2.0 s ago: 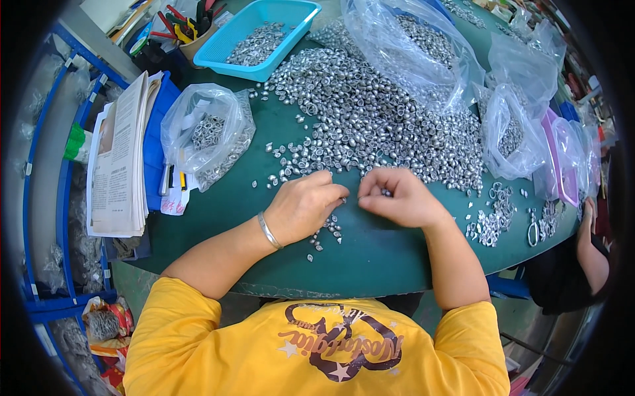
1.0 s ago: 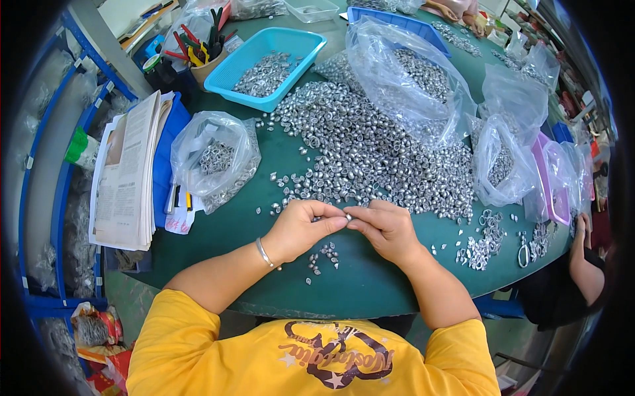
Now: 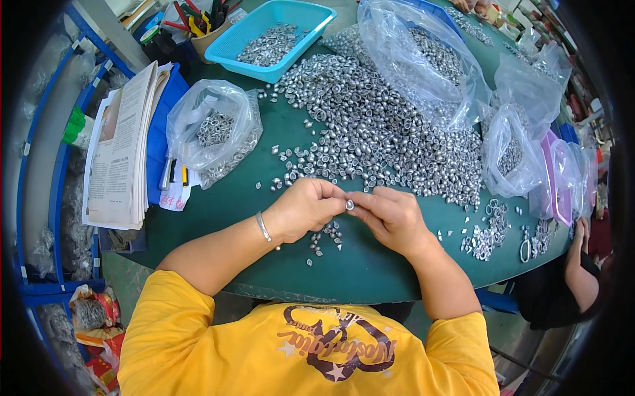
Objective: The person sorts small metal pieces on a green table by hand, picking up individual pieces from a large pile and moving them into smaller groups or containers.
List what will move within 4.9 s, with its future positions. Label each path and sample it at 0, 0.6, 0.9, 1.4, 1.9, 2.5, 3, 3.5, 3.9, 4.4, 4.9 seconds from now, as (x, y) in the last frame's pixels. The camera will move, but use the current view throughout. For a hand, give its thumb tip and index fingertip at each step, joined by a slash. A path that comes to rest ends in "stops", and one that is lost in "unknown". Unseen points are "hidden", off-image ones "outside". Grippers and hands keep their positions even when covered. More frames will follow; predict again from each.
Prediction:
left hand: (345, 202)/(350, 205) (334, 177)/(340, 176) (328, 173)/(331, 167) (330, 173)/(331, 169) (332, 179)/(332, 173) (328, 157)/(326, 156) (346, 186)/(343, 182) (289, 140)/(296, 140) (296, 173)/(297, 169) (305, 193)/(305, 191) (298, 188)/(299, 186)
right hand: (355, 208)/(352, 195) (374, 191)/(372, 185) (402, 172)/(400, 174) (381, 186)/(382, 182) (410, 167)/(411, 174) (391, 173)/(388, 179) (372, 179)/(376, 175) (360, 177)/(359, 173) (358, 170)/(357, 166) (362, 162)/(358, 164) (357, 164)/(354, 165)

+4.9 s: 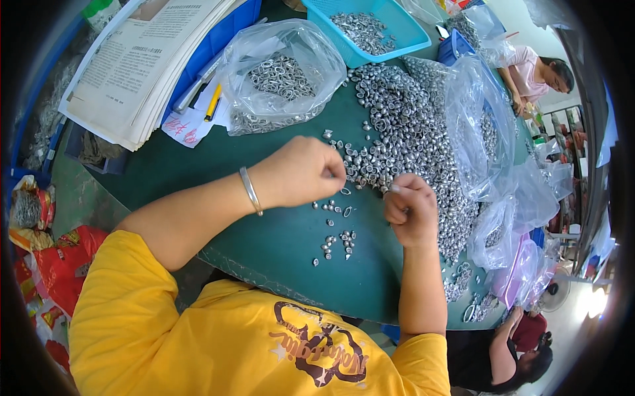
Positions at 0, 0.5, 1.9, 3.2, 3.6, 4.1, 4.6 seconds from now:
handful of small silver pieces: hidden hidden hidden (317, 168) (317, 167) (320, 185) (319, 181)
left hand: (336, 184)/(335, 181) (328, 201)/(331, 195) (339, 169)/(341, 166) (335, 184)/(336, 178) (336, 183)/(337, 176) (341, 203)/(341, 198) (340, 198)/(340, 193)
right hand: (399, 188)/(395, 189) (376, 188)/(379, 184) (356, 212)/(352, 210) (359, 235)/(360, 229) (408, 223)/(406, 217) (397, 229)/(398, 223) (397, 221)/(398, 216)

